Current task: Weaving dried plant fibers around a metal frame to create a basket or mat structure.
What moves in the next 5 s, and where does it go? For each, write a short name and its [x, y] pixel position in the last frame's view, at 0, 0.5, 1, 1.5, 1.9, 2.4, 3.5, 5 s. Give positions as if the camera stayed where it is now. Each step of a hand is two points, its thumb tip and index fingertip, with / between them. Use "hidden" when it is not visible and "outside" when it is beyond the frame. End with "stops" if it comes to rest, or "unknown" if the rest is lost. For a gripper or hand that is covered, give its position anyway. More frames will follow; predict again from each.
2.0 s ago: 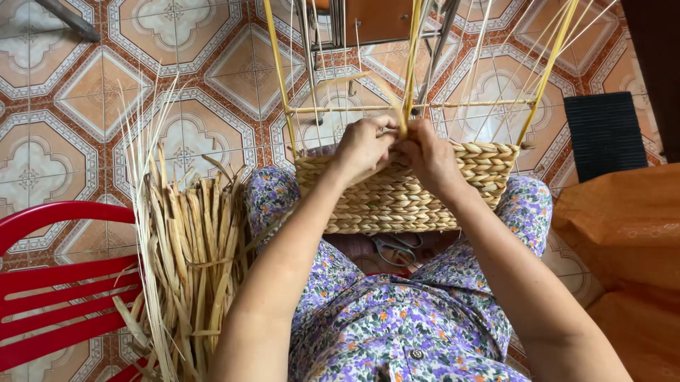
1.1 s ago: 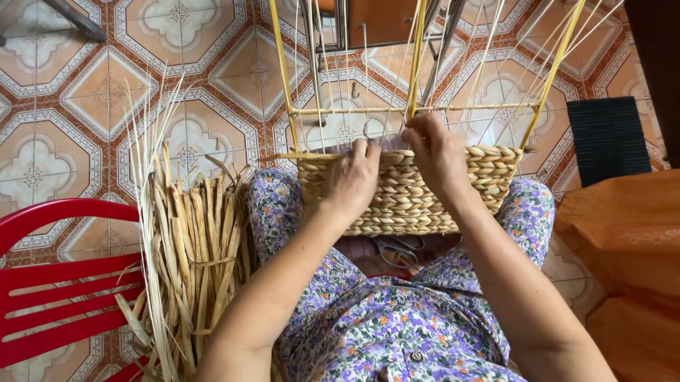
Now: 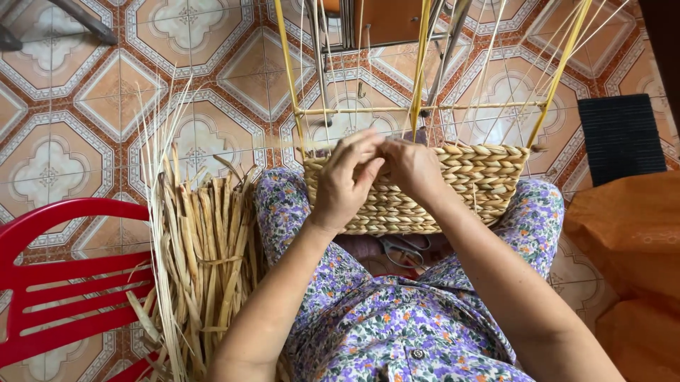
dried fiber strand: [308, 144] [305, 166] [290, 172] [403, 92] [332, 208] [336, 160] [339, 191] [323, 174]
left hand: [378, 157]/[376, 144] [353, 182]/[357, 154] [372, 159]/[358, 151] [374, 150]/[373, 147] [337, 155]/[331, 156] [331, 168]/[345, 146] [326, 154]/[321, 152] [314, 154]/[308, 161]
right hand: [381, 158]/[382, 150] [396, 137]/[399, 130] [375, 146]/[381, 139] [386, 146]/[387, 141] [374, 149]/[371, 145] [366, 155]/[362, 140] [359, 146]/[363, 144] [344, 145]/[348, 142]

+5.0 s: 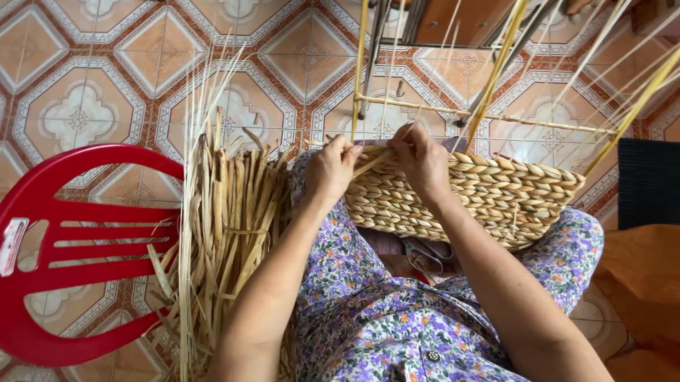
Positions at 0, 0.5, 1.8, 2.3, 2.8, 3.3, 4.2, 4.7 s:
dried fiber strand: [367, 167] [334, 181] [340, 179] [369, 159] [342, 155] [346, 152] [421, 90] [357, 165]
long dried fiber strand: hidden [212, 187] [213, 113] [226, 188] [238, 163] [246, 163] [249, 176] [243, 186]
left hand: [360, 145]/[352, 151] [230, 146]/[211, 145] [230, 177]/[198, 149] [386, 151]/[382, 145] [394, 158]/[392, 151] [381, 181]/[377, 151] [381, 145]/[384, 138] [350, 153]/[347, 152]
right hand: [396, 142]/[400, 140] [425, 167]/[418, 160] [428, 156]/[420, 148] [402, 150]/[406, 149] [405, 176]/[408, 172] [398, 132]/[405, 134] [396, 141]/[399, 136] [382, 146]/[385, 142]

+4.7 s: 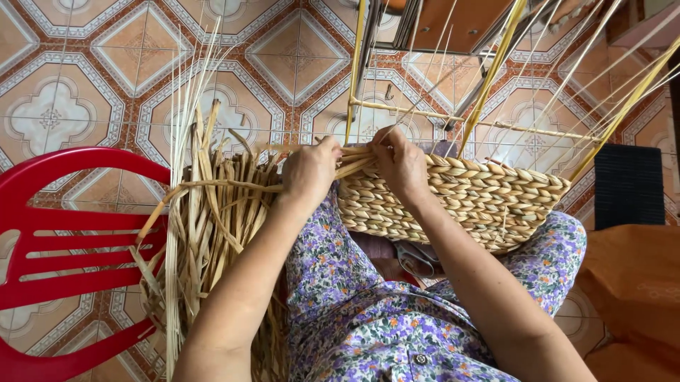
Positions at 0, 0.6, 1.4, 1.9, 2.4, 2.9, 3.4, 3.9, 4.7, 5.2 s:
dried fiber strand: [351, 164] [314, 145] [330, 157] [339, 156] [336, 156] [351, 95] [357, 106] [313, 125] [295, 130] [299, 120]
long dried fiber strand: [234, 185] [235, 142] [243, 100] [234, 170] [236, 161] [234, 170] [230, 217] [241, 235] [266, 229] [238, 158]
left hand: [343, 152]/[340, 151] [342, 155]/[342, 148] [325, 102]/[344, 108] [336, 154]/[327, 154] [341, 164]/[337, 154] [343, 142]/[340, 139] [343, 124]/[358, 123] [321, 134]/[330, 134] [345, 160]/[346, 158] [340, 145]/[342, 142]
right hand: [376, 145]/[379, 141] [354, 157]/[357, 144] [367, 136]/[367, 139] [363, 138]/[366, 137] [348, 163]/[350, 143] [364, 135]/[372, 126] [354, 126]/[359, 132] [353, 148]/[354, 147] [330, 130]/[339, 129] [324, 133]/[320, 122]

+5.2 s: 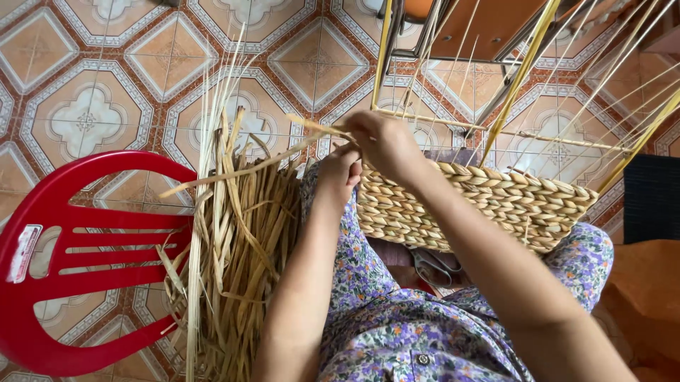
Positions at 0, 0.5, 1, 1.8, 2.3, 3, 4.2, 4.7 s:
dried fiber strand: [319, 126] [328, 121] [317, 130] [399, 140] [387, 137] [396, 156] [418, 162] [402, 153]
long dried fiber strand: [260, 162] [377, 120] [384, 126] [418, 244] [405, 253] [402, 257] [414, 220] [491, 169]
left hand: [357, 152]/[359, 148] [363, 149]/[368, 153] [358, 140]/[360, 143] [377, 141]/[376, 140] [374, 141]/[374, 138] [388, 143]/[392, 146] [387, 144]/[392, 148] [395, 152]/[391, 151]
right hand: [344, 139]/[340, 129] [376, 144]/[382, 120] [384, 169]/[377, 153] [436, 246]/[422, 243] [398, 151]/[396, 142] [402, 163]/[420, 150] [386, 198]/[387, 199] [412, 146]/[413, 139]

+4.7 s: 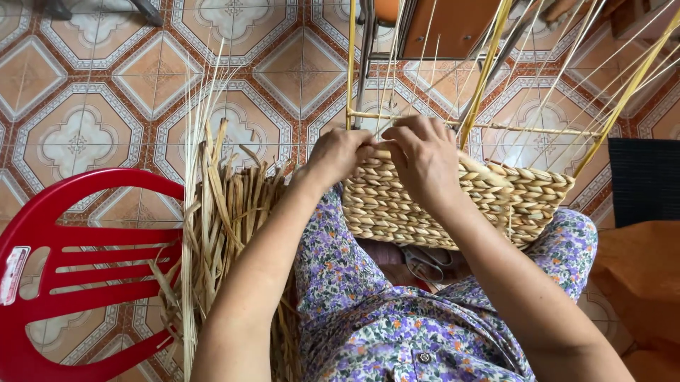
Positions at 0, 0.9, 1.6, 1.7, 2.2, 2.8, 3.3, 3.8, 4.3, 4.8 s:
dried fiber strand: [380, 152] [382, 177] [386, 172] [387, 171] [396, 143] [401, 162] [393, 163] [394, 162] [393, 164] [398, 167]
long dried fiber strand: [467, 162] [504, 139] [469, 179] [490, 187] [488, 188] [485, 215] [477, 215] [476, 212] [483, 211] [476, 207]
long dried fiber strand: hidden hidden hidden hidden hidden hidden hidden [215, 207] [350, 241] [474, 160]
left hand: [375, 152]/[372, 151] [372, 153]/[377, 153] [368, 142]/[368, 135] [375, 147]/[370, 136] [384, 152]/[381, 146] [386, 150]/[390, 148] [340, 135]/[344, 126] [222, 200]/[217, 207] [401, 199]/[400, 195] [386, 146]/[382, 141]
right hand: [387, 145]/[388, 138] [444, 152]/[429, 139] [480, 194]/[491, 183] [445, 179]/[451, 164] [409, 148]/[402, 134] [401, 157]/[410, 145] [406, 157]/[420, 161] [409, 157]/[418, 159] [420, 168]/[418, 166] [638, 175]/[627, 175]

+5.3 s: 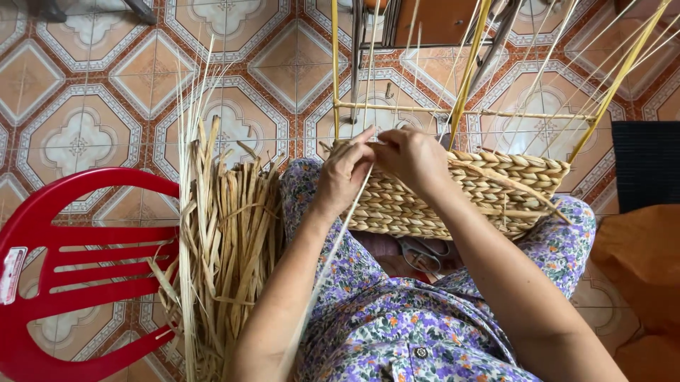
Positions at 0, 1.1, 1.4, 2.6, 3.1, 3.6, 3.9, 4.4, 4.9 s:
long dried fiber strand: [483, 210] [506, 218] [454, 213] [502, 189] [490, 196] [455, 200] [494, 220] [532, 172] [496, 78]
long dried fiber strand: [483, 172] [493, 108] [514, 77] [515, 171] [525, 163] [485, 171] [502, 188] [518, 182] [495, 210]
left hand: [372, 159]/[373, 153] [382, 144]/[383, 142] [388, 138]/[391, 137] [403, 146]/[401, 147] [390, 138]/[398, 134] [412, 139]/[414, 142] [405, 140]/[396, 132] [418, 143]/[412, 145] [404, 143]/[412, 133]
right hand: [377, 150]/[383, 138] [403, 148]/[407, 130] [433, 138]/[421, 136] [415, 151]/[419, 144] [437, 128]/[433, 129] [447, 164]/[456, 157] [449, 164]/[458, 162] [442, 145]/[441, 139] [427, 134]/[430, 120]

